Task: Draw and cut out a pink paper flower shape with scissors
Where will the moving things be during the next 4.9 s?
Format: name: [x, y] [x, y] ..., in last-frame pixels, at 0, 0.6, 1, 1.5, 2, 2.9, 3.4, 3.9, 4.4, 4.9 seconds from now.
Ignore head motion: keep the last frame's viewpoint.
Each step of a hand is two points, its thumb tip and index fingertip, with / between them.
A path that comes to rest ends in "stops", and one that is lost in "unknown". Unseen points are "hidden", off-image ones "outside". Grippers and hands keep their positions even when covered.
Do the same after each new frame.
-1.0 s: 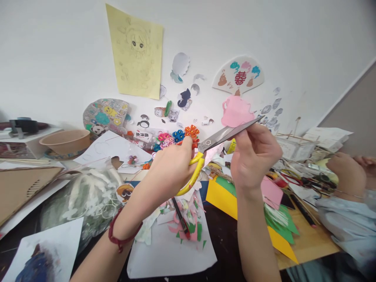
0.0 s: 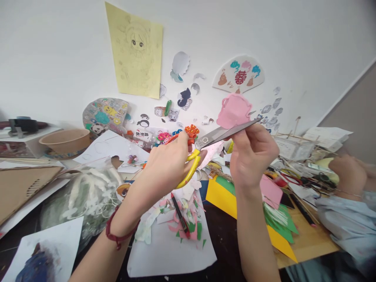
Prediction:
left hand: [203, 151]/[186, 151] [200, 151]/[186, 151] [202, 152]/[186, 154] [200, 162]/[183, 149] [203, 157]/[183, 148] [199, 154]/[182, 149] [200, 153]/[183, 149] stops

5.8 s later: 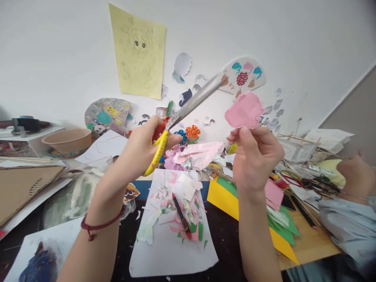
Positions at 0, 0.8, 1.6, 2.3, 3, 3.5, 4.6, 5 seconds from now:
scissors with yellow and red handles: [170, 125] [169, 115] [181, 118] [183, 121] [181, 119] [175, 116] [168, 114] [162, 112]
pink paper flower shape: [244, 111] [200, 128] [204, 129] [206, 129] [204, 126] [209, 114] [207, 120] [188, 125]
left hand: [181, 137]/[166, 138] [196, 132]/[176, 132] [203, 134]/[179, 134] [206, 137]/[180, 133] [201, 134]/[180, 134] [189, 130]/[168, 130] [188, 129]/[172, 128] [188, 131]/[166, 126]
right hand: [241, 129]/[244, 132] [206, 143]/[204, 144] [209, 141]/[206, 143] [208, 140]/[209, 141] [208, 138]/[210, 139] [213, 123]/[216, 124] [215, 129]/[217, 128] [199, 136]/[201, 134]

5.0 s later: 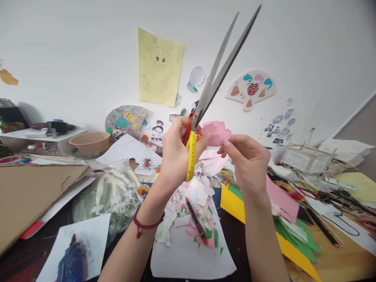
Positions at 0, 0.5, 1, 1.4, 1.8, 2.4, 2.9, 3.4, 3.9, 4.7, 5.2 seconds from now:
scissors with yellow and red handles: [195, 121] [201, 124] [214, 140] [212, 140] [215, 141] [213, 141] [212, 140] [213, 141] [213, 141] [212, 142] [214, 145]
pink paper flower shape: [216, 133] [216, 143] [267, 117] [283, 114] [266, 118] [253, 119] [244, 121] [243, 122] [248, 121] [242, 123] [247, 126]
left hand: [217, 138]/[198, 133] [212, 137]/[198, 135] [220, 153]/[201, 141] [214, 152]/[201, 141] [217, 153]/[203, 143] [218, 152]/[201, 142] [224, 152]/[202, 141] [225, 152]/[203, 141] [227, 152]/[205, 142] [218, 154]/[196, 150] [221, 156]/[198, 153]
right hand: [225, 142]/[227, 141] [224, 149]/[225, 148] [261, 132]/[263, 131] [274, 132]/[273, 133] [257, 135]/[255, 139] [248, 135]/[247, 139] [242, 137]/[241, 140] [239, 138]/[239, 141] [237, 138]/[238, 141] [245, 137]/[244, 137] [251, 135]/[251, 138]

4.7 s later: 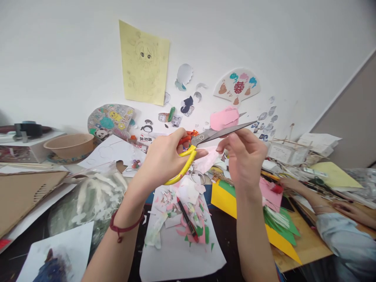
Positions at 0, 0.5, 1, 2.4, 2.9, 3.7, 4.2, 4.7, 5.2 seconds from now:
scissors with yellow and red handles: [197, 140] [200, 143] [200, 143] [201, 144] [197, 141] [174, 143] [171, 143] [171, 141] [179, 154]
pink paper flower shape: [225, 120] [230, 123] [232, 123] [234, 123] [230, 124] [237, 129] [222, 133] [220, 133] [223, 131]
left hand: [203, 152]/[182, 149] [207, 154]/[184, 152] [206, 154]/[183, 152] [207, 155]/[183, 155] [198, 154]/[180, 151] [170, 148]/[164, 142] [167, 145]/[163, 138] [164, 142]/[166, 132] [167, 147]/[176, 146]
right hand: [228, 134]/[228, 134] [234, 132]/[234, 135] [236, 131]/[235, 136] [237, 132]/[237, 137] [239, 131]/[239, 136] [243, 132]/[241, 133] [230, 136]/[229, 135] [227, 136]/[226, 136] [229, 133]/[229, 133]

